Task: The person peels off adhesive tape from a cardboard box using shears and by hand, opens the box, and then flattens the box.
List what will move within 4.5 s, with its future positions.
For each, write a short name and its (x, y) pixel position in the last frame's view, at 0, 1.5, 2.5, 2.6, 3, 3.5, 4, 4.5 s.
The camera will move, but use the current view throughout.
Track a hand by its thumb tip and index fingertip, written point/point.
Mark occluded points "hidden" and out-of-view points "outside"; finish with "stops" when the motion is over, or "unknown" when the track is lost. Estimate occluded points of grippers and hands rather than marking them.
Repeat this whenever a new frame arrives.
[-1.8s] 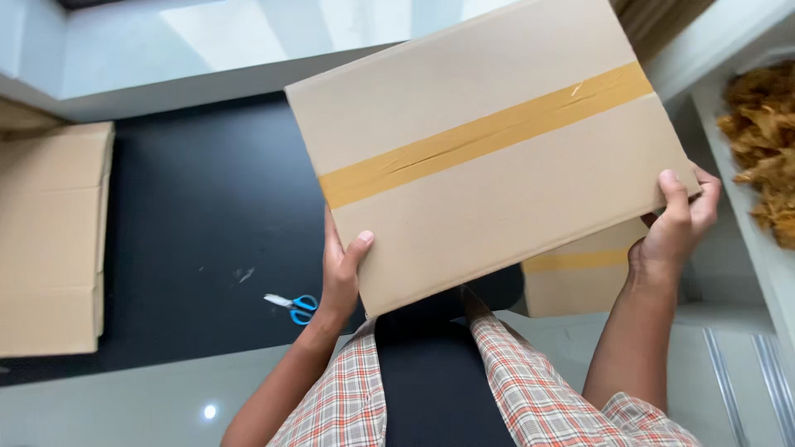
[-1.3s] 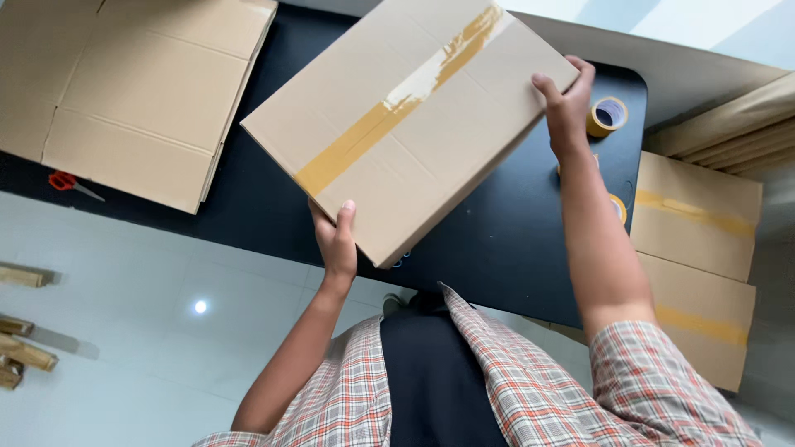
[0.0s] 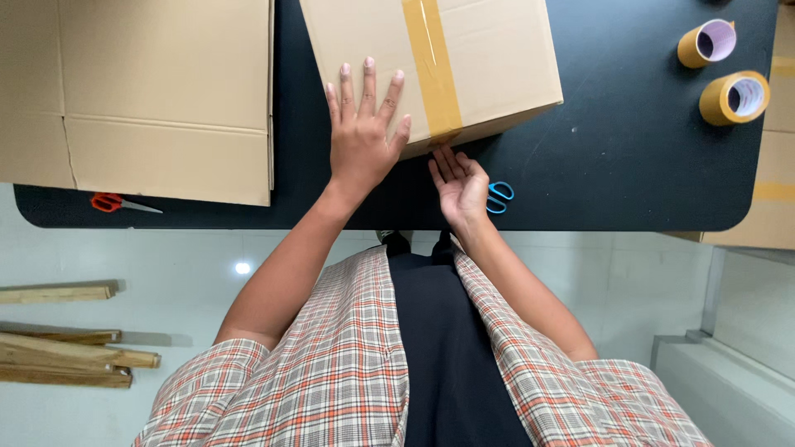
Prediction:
sealed cardboard box: (431, 62) (461, 75) (391, 103) (430, 102) (462, 100) (457, 104) (464, 107) (459, 99)
long strip of tan tape: (431, 62) (469, 56) hidden hidden hidden hidden hidden hidden
left hand: (408, 116)/(401, 74) (344, 45)/(318, 11) (435, 232)/(467, 196) (438, 231)/(455, 175) (416, 125)/(425, 107) (396, 84)/(401, 76) (357, 74)/(373, 58) (408, 73)/(432, 67)
right hand: (459, 158)/(460, 158) (591, 103)/(610, 112) (517, 107)/(512, 88) (564, 76)/(566, 27) (520, 55)/(503, 49) (526, 45)/(512, 44) (542, 47)/(529, 49) (505, 85)/(489, 60)

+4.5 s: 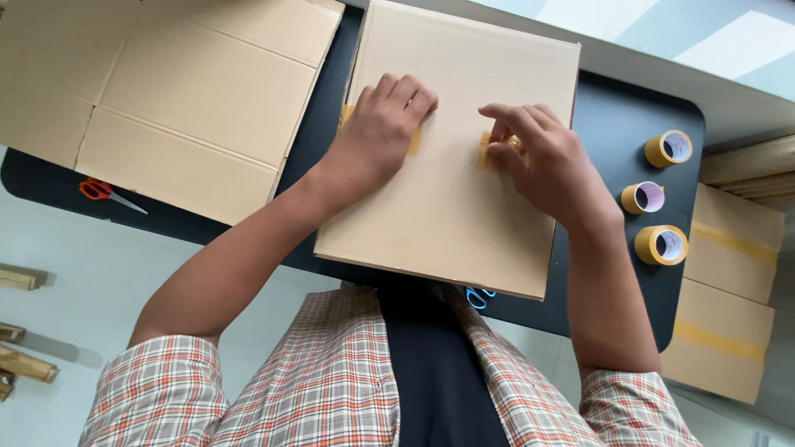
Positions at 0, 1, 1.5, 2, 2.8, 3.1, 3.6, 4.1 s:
left hand: (404, 119)/(428, 115) (416, 104)/(430, 104) (427, 106)/(431, 108) (425, 107)/(432, 109) (426, 114)/(432, 117) (430, 118)/(436, 119) (433, 118)/(439, 118) (437, 117)/(441, 117)
right hand: (499, 140)/(485, 115) (515, 144)/(508, 74) (506, 144)/(517, 86) (498, 145)/(499, 100) (497, 152)/(496, 108) (508, 165)/(539, 81) (522, 179)/(546, 81) (518, 173)/(557, 89)

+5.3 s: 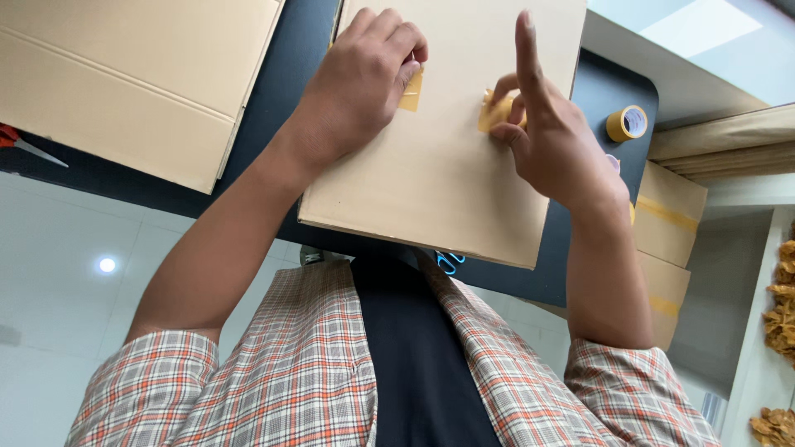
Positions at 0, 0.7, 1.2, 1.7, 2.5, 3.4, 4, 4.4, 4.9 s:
sealed cardboard box: (443, 108) (446, 109) (440, 109) (431, 97) (401, 92) (384, 110) (333, 136) (327, 131) (341, 77)
blue-handled scissors: (447, 261) (447, 261) (447, 261) (447, 261) (447, 261) (533, 175) (507, 156) (515, 165) (553, 132)
left hand: (414, 62)/(418, 63) (414, 71)/(422, 72) (408, 62)/(414, 63) (395, 56)/(397, 57) (353, 39)/(366, 33) (375, 132)/(388, 102) (444, 154)/(441, 60) (433, 152)/(433, 58) (455, 114)/outside
right hand: (503, 132)/(525, 22) (505, 140)/(511, 37) (500, 134)/(499, 53) (495, 138)/(483, 19) (482, 206)/(490, 193) (532, 187)/(521, 164) (544, 161)/(483, 154) (494, 199)/(483, 148) (592, 142)/(526, 124)

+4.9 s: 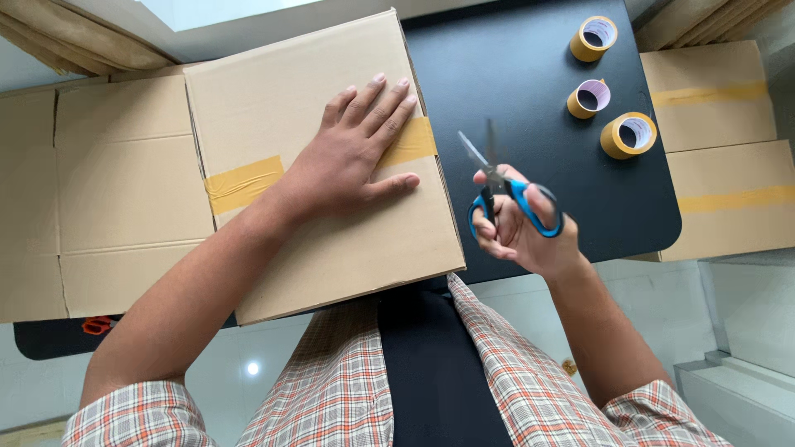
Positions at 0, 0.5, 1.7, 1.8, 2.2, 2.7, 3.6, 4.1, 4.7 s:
sealed cardboard box: (323, 165) (327, 160) (325, 150) (328, 151) (329, 160) (345, 182) (357, 185) (361, 187) (358, 171)
blue-handled scissors: (499, 186) (485, 198) (468, 134) (472, 126) (492, 173) (492, 243) (496, 280) stops
short piece of tan tape: (411, 142) (411, 142) (411, 142) (411, 142) (411, 142) (411, 142) (411, 142) (442, 188) (455, 186)
left hand: (418, 182)/(415, 99) (421, 178)/(420, 93) (423, 170)/(420, 87) (426, 171)/(423, 87) (423, 152)/(420, 97) (435, 138)/(441, 133) (450, 147)/(447, 152) (457, 148)/(452, 156) (449, 146)/(460, 159)
right hand: (530, 190)/(478, 183) (504, 195)/(481, 194) (472, 134)/(479, 146) (473, 124)/(484, 133) (488, 182)/(501, 168) (492, 254)/(498, 254) (464, 201)/(471, 170) (468, 202)/(466, 195) (471, 192)/(483, 190)

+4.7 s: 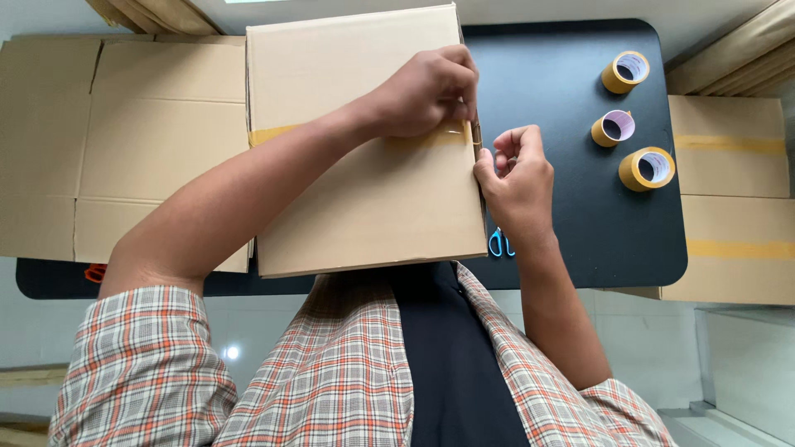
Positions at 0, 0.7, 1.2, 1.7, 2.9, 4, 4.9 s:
sealed cardboard box: (364, 142) (385, 177) (367, 167) (340, 194) (432, 177) (435, 165) (456, 184)
short piece of tan tape: (445, 133) (367, 149) (498, 176) (513, 205) hidden (449, 118) (332, 119)
long strip of tan tape: hidden hidden hidden hidden (450, 176) (438, 168) (492, 197)
left hand: (457, 105)/(468, 115) (403, 118)/(405, 124) (410, 219)/(424, 193) (320, 245)/(315, 185) (305, 150)/(303, 120) (338, 160)/(339, 168) (372, 178)/(370, 180)
right hand: (484, 153)/(499, 149) (474, 153)/(483, 122) (534, 152)/(519, 159) (518, 196)/(506, 210) (592, 164)/(606, 157) (491, 121)/(499, 100) (386, 149)/(385, 141)

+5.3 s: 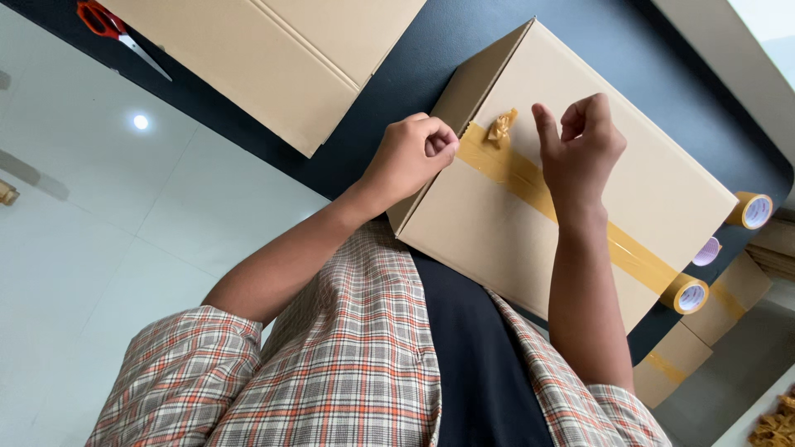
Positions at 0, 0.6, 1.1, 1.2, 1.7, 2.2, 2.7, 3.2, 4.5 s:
sealed cardboard box: (559, 192) (556, 202) (556, 195) (556, 194) (565, 196) (565, 199) (572, 188) (577, 188) (509, 139)
long strip of tan tape: (553, 205) (563, 211) (563, 211) (561, 203) (569, 200) (582, 203) (584, 199) (592, 200) (544, 158)
left hand: (450, 146)/(453, 146) (457, 141)/(448, 154) (445, 152)/(443, 152) (441, 152)/(445, 148) (450, 139)/(448, 117) (460, 136)/(459, 112) (454, 133)/(455, 110) (460, 130)/(465, 101) (376, 59)/(371, 32)
right hand: (541, 105)/(567, 125) (475, 137)/(467, 158) (450, 137)/(449, 149) (450, 136)/(448, 148) (479, 122)/(487, 130) (477, 133)/(491, 133) (495, 110)/(498, 116) (506, 112)/(513, 118) (573, 174)/(576, 176)

